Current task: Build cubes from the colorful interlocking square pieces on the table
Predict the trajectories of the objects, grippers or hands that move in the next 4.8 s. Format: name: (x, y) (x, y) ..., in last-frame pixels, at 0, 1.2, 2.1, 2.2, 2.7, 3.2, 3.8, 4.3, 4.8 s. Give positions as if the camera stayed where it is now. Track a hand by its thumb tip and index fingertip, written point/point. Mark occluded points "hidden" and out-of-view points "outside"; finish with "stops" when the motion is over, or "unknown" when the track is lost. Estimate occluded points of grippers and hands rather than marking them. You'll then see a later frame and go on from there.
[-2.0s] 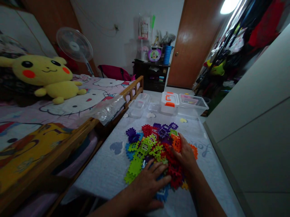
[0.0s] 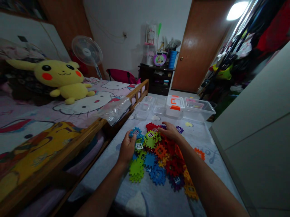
pile of colorful interlocking pieces: (159, 156) (163, 161) (160, 162) (160, 163) (157, 163) (157, 162) (161, 165) (165, 165) (166, 162)
left hand: (136, 134)/(135, 131) (144, 152)/(141, 138) (146, 154)/(140, 136) (146, 154)/(139, 136) (144, 152)/(141, 139) (145, 153)/(142, 138) (143, 156)/(144, 140) (150, 182)/(153, 154) (161, 202)/(167, 169)
right hand: (158, 129)/(161, 124) (151, 160)/(152, 156) (156, 146)/(149, 137) (150, 148)/(141, 140) (148, 132)/(149, 121) (146, 139)/(144, 132) (166, 138)/(165, 132) (187, 160)/(182, 149) (179, 189)/(179, 151)

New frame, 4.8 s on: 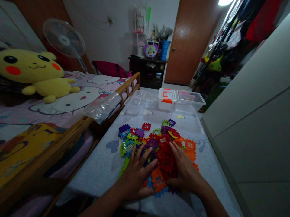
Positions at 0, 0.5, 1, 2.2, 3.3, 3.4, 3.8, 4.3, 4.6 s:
pile of colorful interlocking pieces: (158, 156) (157, 149) (155, 146) (151, 145) (154, 153) (153, 154) (151, 154) (155, 153) (155, 152)
yellow piece with white window: hidden hidden hidden (155, 133) (158, 139) (154, 147) (159, 171) stops
left hand: (153, 194)/(158, 162) (154, 179)/(159, 160) (151, 154)/(152, 143) (137, 142)/(133, 128) (149, 143)/(152, 131) (145, 150)/(146, 134) (136, 182)/(135, 148) (137, 158)/(136, 137) (131, 162)/(129, 139)
right hand: (171, 179)/(170, 144) (169, 165)/(163, 142) (163, 145)/(156, 128) (161, 141)/(166, 126) (159, 142)/(158, 134) (158, 143)/(157, 135) (153, 158)/(156, 134) (148, 152)/(138, 136) (137, 152)/(130, 141)

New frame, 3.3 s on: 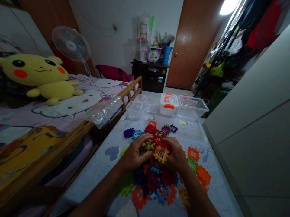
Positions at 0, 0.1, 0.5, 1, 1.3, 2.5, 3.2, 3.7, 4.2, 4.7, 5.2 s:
yellow piece with white window: (161, 154) (157, 161) outside stops
left hand: (151, 152)/(154, 139) (146, 159)/(147, 142) (135, 195)/(135, 156) (137, 167)/(137, 145) (131, 171)/(129, 146) (124, 148)/(129, 140) (137, 168)/(131, 144) (128, 147)/(129, 138) (130, 138)/(135, 128) (138, 134)/(138, 127) (143, 143)/(145, 133)
right hand: (161, 150)/(160, 142) (160, 151)/(159, 143) (154, 168)/(157, 141) (149, 161)/(139, 144) (138, 161)/(131, 149) (135, 159)/(130, 158) (140, 146)/(138, 131) (149, 163)/(144, 156) (170, 132)/(174, 124) (164, 133)/(161, 128) (162, 141)/(159, 136)

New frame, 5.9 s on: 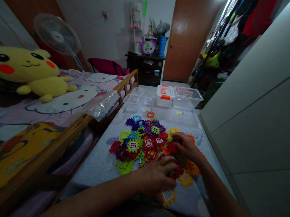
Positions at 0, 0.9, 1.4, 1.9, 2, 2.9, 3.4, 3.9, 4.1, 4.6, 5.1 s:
pile of colorful interlocking pieces: (149, 149) (145, 145) (143, 144) (145, 146) stops
yellow piece with white window: (167, 195) (163, 152) (159, 151) (159, 151) (159, 151) (159, 151) (159, 151) (162, 151) (178, 151) (175, 153) (189, 148)
left hand: (167, 199)/(174, 187) (159, 151)/(161, 147) (156, 148)/(159, 145) (152, 153)/(156, 147) (146, 152)/(150, 145) (122, 141)/(122, 137) stops
right hand: (175, 142)/(171, 138) (167, 147)/(161, 139) (194, 152)/(191, 147) (191, 172)/(187, 159) (191, 170)/(188, 157) (188, 150)/(186, 142) (174, 157)/(173, 150) (169, 154)/(167, 156) (181, 154)/(179, 155) (175, 158)/(173, 147) (188, 152)/(188, 142)

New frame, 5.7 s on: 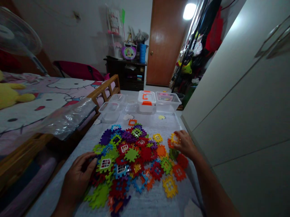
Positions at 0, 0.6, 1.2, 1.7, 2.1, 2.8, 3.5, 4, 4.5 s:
yellow piece with white window: (175, 139) (174, 129) stops
left hand: (96, 160)/(95, 157) (96, 160)/(96, 157) (96, 160)/(96, 157) (96, 160)/(96, 157) (113, 142)/(115, 137) (141, 132)/(140, 129) (139, 145)/(142, 138) (132, 154)/(138, 146) (99, 145)/(100, 141)
right hand: (174, 143)/(173, 134) (176, 134)/(173, 127) (178, 134)/(175, 125) (177, 133)/(173, 126) (176, 134)/(175, 127) (175, 140)/(170, 137) (170, 145)/(168, 142) (163, 143)/(158, 136) (167, 136)/(164, 135)

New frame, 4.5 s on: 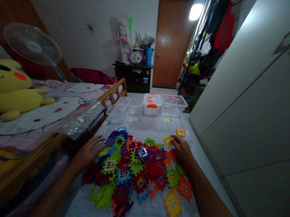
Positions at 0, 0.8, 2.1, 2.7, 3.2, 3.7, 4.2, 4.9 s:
solid orange square piece: (189, 168) (189, 168) (189, 166) (175, 147) (173, 149) (173, 147) (173, 145) (170, 132)
orange window square piece: hidden (175, 155) (173, 149) (173, 149) (172, 151) (172, 149) (172, 147) (170, 134)
yellow open frame piece: (168, 141) (158, 147) stops
right hand: (172, 140)/(169, 138) (176, 153)/(174, 148) (189, 170)/(186, 160) (175, 151)/(177, 145) (172, 155)/(172, 144) (171, 152)/(172, 143) (172, 149)/(172, 141) (171, 137)/(169, 130)

